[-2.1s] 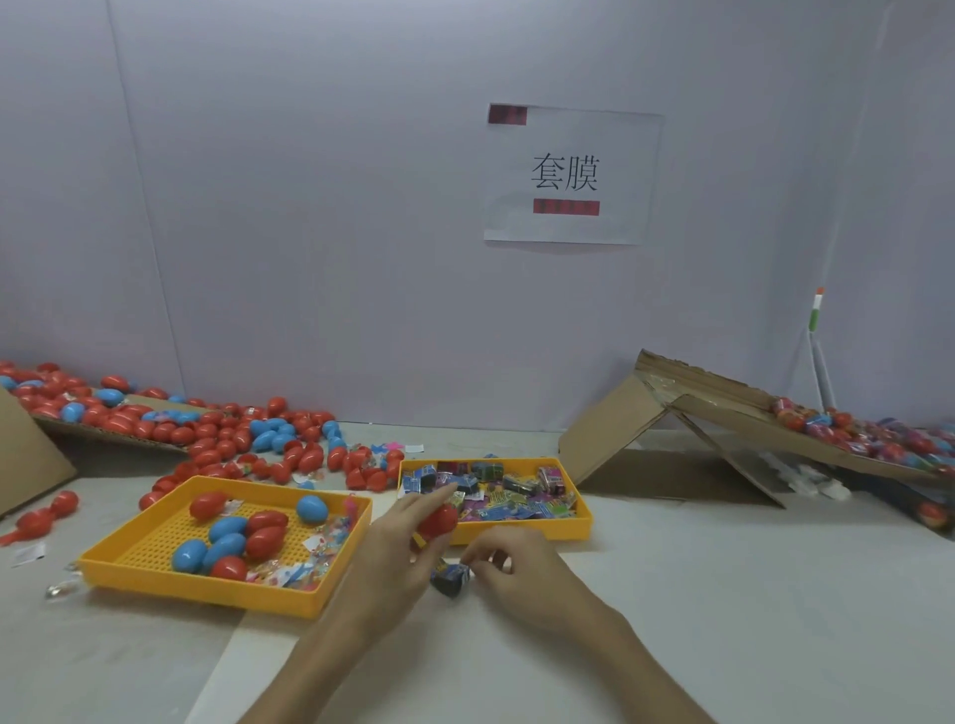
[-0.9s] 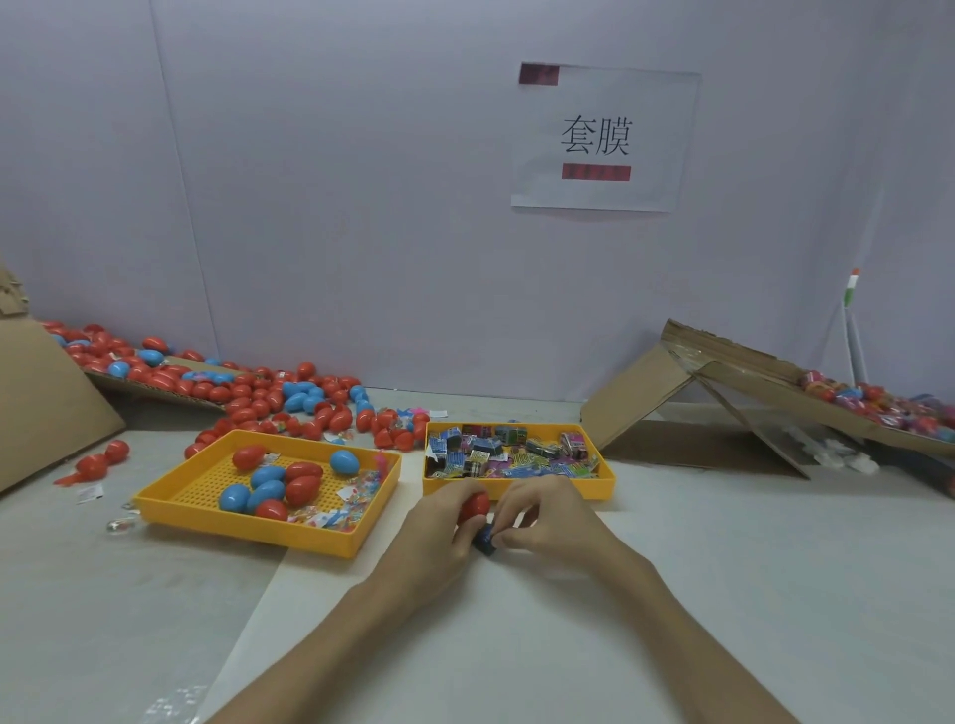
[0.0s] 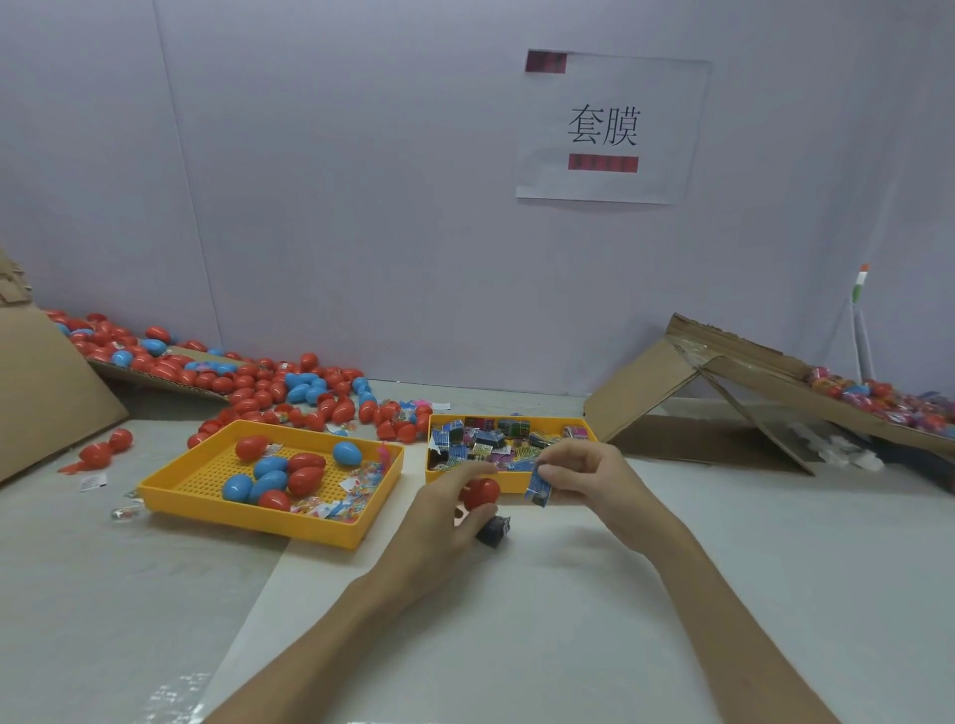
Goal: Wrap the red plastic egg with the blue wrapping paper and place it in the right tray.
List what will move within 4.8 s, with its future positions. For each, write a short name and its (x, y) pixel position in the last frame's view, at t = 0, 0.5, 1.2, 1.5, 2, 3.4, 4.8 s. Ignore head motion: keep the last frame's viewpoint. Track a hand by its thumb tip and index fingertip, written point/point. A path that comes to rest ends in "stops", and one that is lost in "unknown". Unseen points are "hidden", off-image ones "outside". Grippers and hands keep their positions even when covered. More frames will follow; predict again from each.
red plastic egg: (479, 494) (465, 498) (451, 485) (457, 490) (461, 494) (487, 485) (482, 487)
blue printed wrapper sleeve: (539, 484) (504, 504) (491, 479) (498, 491) (495, 500) (506, 473) (504, 481)
left hand: (492, 502)/(499, 466) (498, 489)/(499, 502) (483, 477)/(485, 482) (485, 486)/(491, 491) (486, 490)/(496, 497) (487, 475)/(485, 469) (491, 481)/(485, 461)
right hand: (536, 471)/(535, 467) (501, 493)/(497, 475) (501, 478)/(499, 480) (503, 478)/(488, 469) (492, 499)/(494, 493) (514, 468)/(508, 452) (514, 478)/(509, 464)

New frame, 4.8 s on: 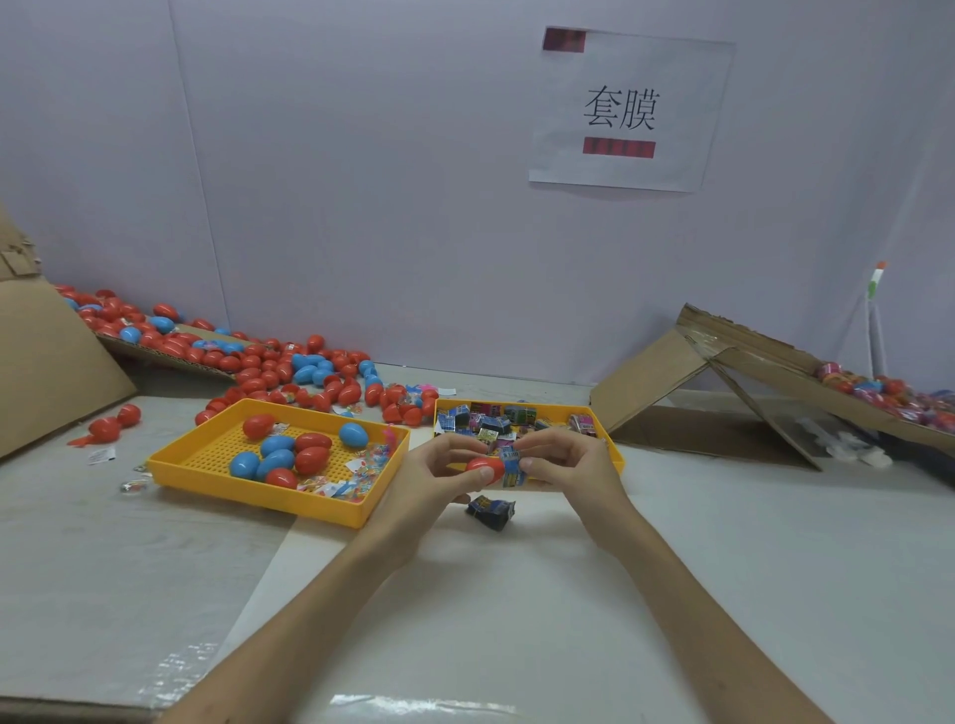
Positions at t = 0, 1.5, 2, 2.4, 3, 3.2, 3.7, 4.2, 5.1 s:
blue printed wrapper sleeve: (510, 466) (507, 484) (504, 481) (503, 486) (501, 484) (501, 481) (501, 481) (501, 475) (497, 469)
left hand: (498, 464)/(492, 446) (502, 500)/(499, 465) (499, 498)/(490, 462) (497, 501)/(489, 469) (502, 499)/(495, 468) (501, 500)/(492, 472) (501, 502)/(489, 465) (503, 494)/(494, 464) (493, 471)/(495, 464)
right hand: (520, 463)/(515, 449) (503, 468)/(501, 461) (502, 469)/(506, 468) (501, 473)/(503, 473) (498, 486)/(499, 467) (498, 487)/(500, 463) (493, 489)/(494, 465) (493, 481)/(496, 463) (488, 480)/(496, 447)

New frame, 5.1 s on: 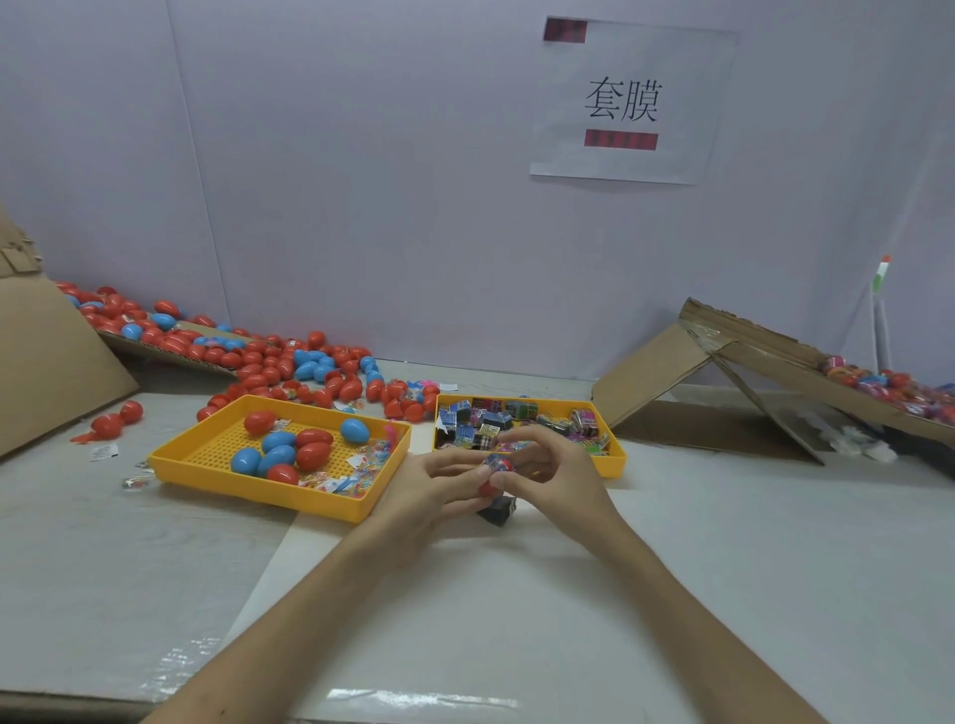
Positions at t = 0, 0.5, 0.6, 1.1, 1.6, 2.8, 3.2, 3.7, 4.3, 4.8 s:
red plastic egg: (492, 478) (481, 458) (482, 456) (482, 456) (482, 457) (485, 453) (486, 458) (486, 454) stops
blue printed wrapper sleeve: (498, 464) (475, 443) (476, 441) (476, 442) (476, 443) (479, 441) (483, 444) (483, 439) (479, 435) (475, 438)
left hand: (494, 466)/(496, 459) (480, 441)/(496, 447) (478, 440)/(491, 446) (480, 444)/(498, 446) (481, 447)/(498, 451) (474, 439)/(498, 442) (484, 447)/(499, 449) (484, 445)/(504, 445) (476, 440)/(507, 438) (483, 448)/(499, 442)
right hand: (489, 476)/(497, 442) (482, 473)/(494, 449) (486, 468)/(493, 443) (489, 469)/(488, 436) (491, 468)/(494, 440) (491, 468)/(499, 437) (491, 471)/(496, 443) (490, 467)/(496, 432) (489, 464)/(494, 428) (489, 464)/(493, 423)

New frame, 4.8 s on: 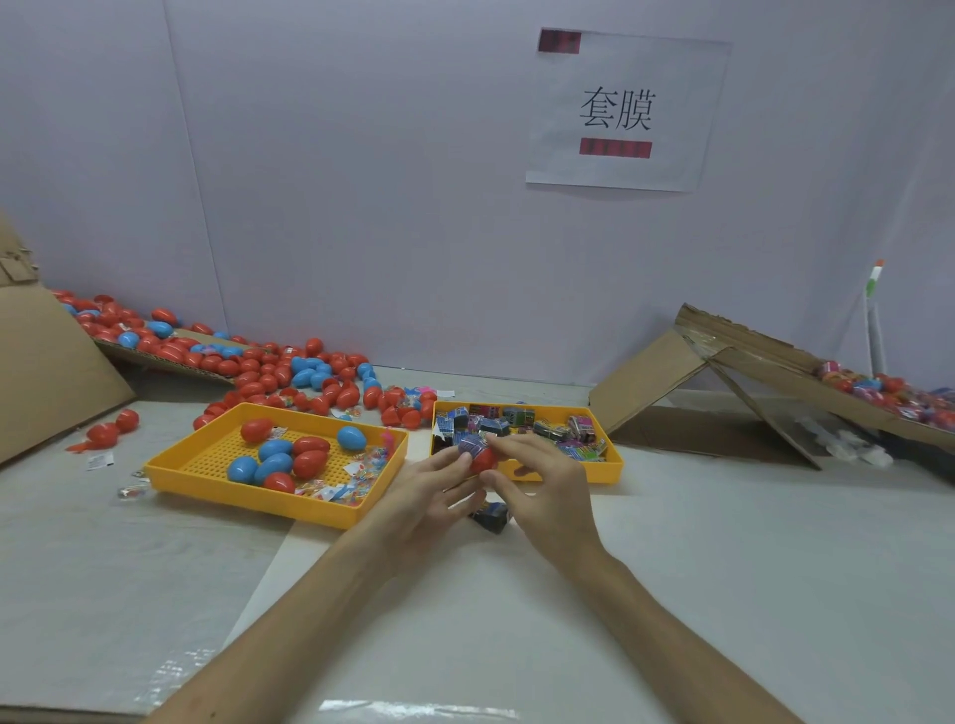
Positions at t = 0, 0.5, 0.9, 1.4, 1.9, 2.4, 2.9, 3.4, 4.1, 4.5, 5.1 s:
right hand: (486, 471)/(490, 430) (489, 471)/(489, 436) (489, 475)/(492, 443) (488, 471)/(486, 437) (491, 473)/(493, 445) (487, 472)/(487, 442) (485, 479)/(484, 441) (489, 476)/(487, 441) (487, 483)/(483, 453) (489, 485)/(486, 458) (484, 482)/(483, 445)

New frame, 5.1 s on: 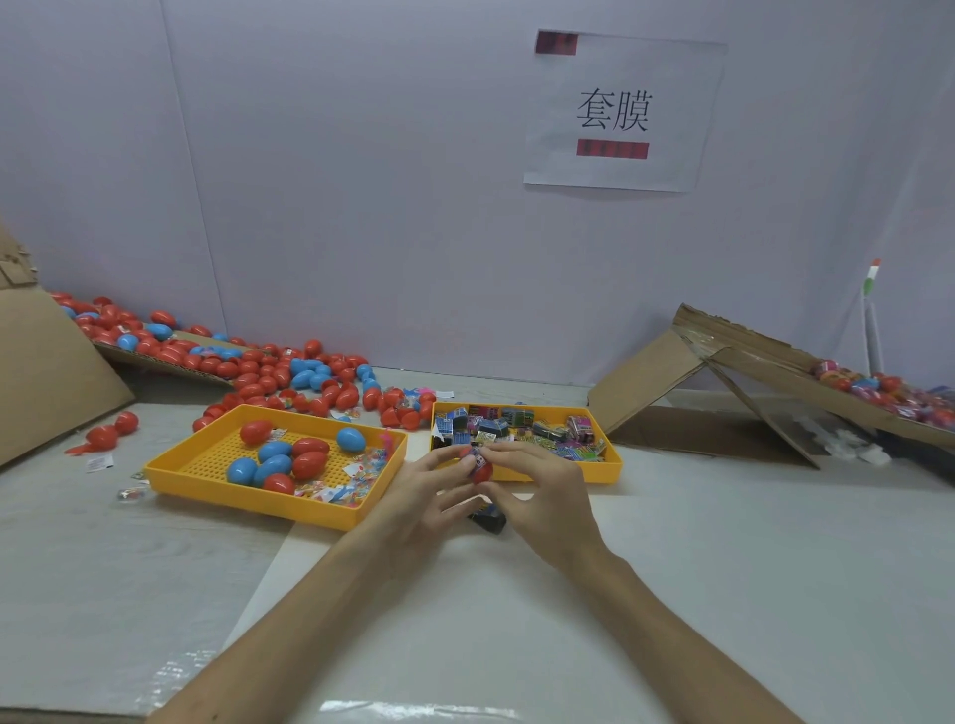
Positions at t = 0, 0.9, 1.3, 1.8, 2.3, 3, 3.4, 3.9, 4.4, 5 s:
blue printed wrapper sleeve: (476, 460) (477, 455) (478, 456) (485, 480) (488, 484) (486, 461) stops
left hand: (483, 457)/(482, 443) (476, 464)/(476, 435) (482, 463)/(479, 441) (501, 493)/(483, 455) (501, 502)/(488, 466) (486, 479)/(467, 467) (468, 467)/(470, 466) (472, 468)/(472, 470) (472, 466)/(472, 467) (468, 472)/(472, 475)
right hand: (483, 483)/(481, 446) (483, 478)/(490, 436) (488, 480)/(490, 448) (496, 457)/(487, 456) (495, 467)/(494, 469) (498, 458)/(505, 458) (491, 472)/(500, 464) stops

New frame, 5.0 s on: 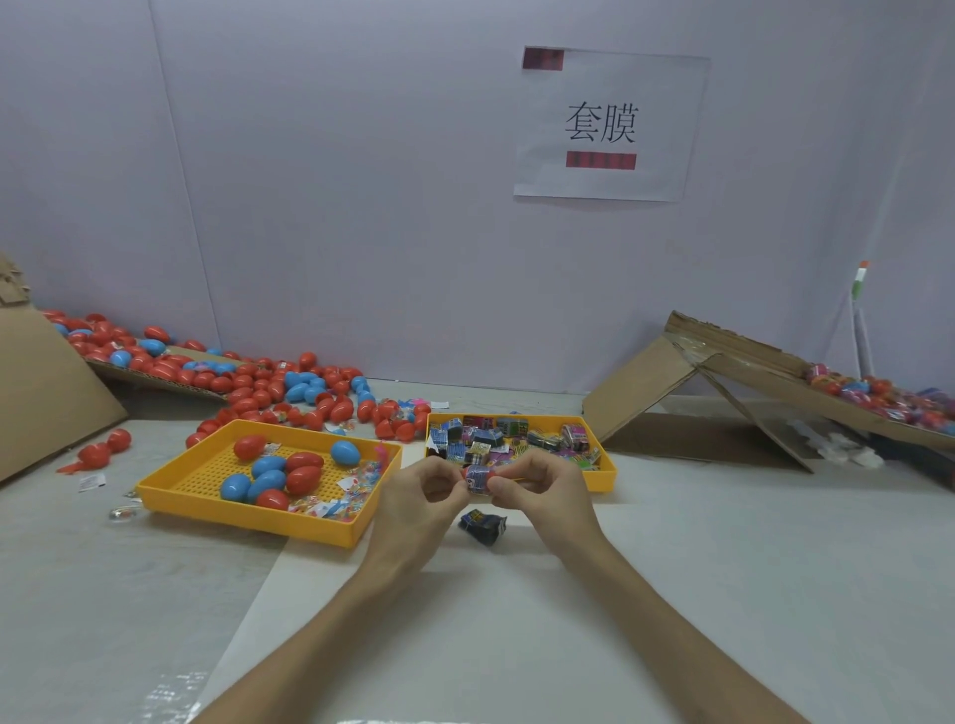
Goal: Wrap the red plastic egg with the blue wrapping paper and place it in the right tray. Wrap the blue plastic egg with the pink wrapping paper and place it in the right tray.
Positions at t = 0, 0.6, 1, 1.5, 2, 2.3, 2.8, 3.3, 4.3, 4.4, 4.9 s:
red plastic egg: (477, 478) (480, 473) (488, 463) (709, 342) hidden hidden hidden hidden hidden hidden hidden
blue printed wrapper sleeve: (477, 478) (479, 471) (488, 463) (709, 340) hidden hidden hidden hidden hidden hidden hidden
blue plastic egg: (345, 454) (345, 454) (345, 454) (345, 454) (345, 454) (346, 453) (348, 453) (460, 510) (444, 488) stops
blue-pink printed wrapper sleeve: hidden hidden hidden hidden hidden hidden hidden hidden (495, 492) (494, 493) (488, 510)
left hand: (462, 484)/(466, 487) (465, 476)/(465, 477) (467, 461)/(455, 442) (449, 458)/(453, 455) (463, 493)/(477, 489) (377, 449)/(395, 425) (348, 451)/(349, 431) (475, 535)/(476, 512) (484, 500)/(470, 498) (485, 489)/(472, 496) (484, 511)/(466, 498)
right hand: (486, 484)/(496, 479) (491, 475)/(497, 475) (504, 456)/(503, 453) (677, 355)/(664, 353) (572, 448)/(553, 450) (513, 519)/(485, 517) (495, 524)/(478, 519) (499, 522)/(483, 512) (498, 490)/(494, 475) (498, 490)/(495, 467) (492, 493)/(489, 473)

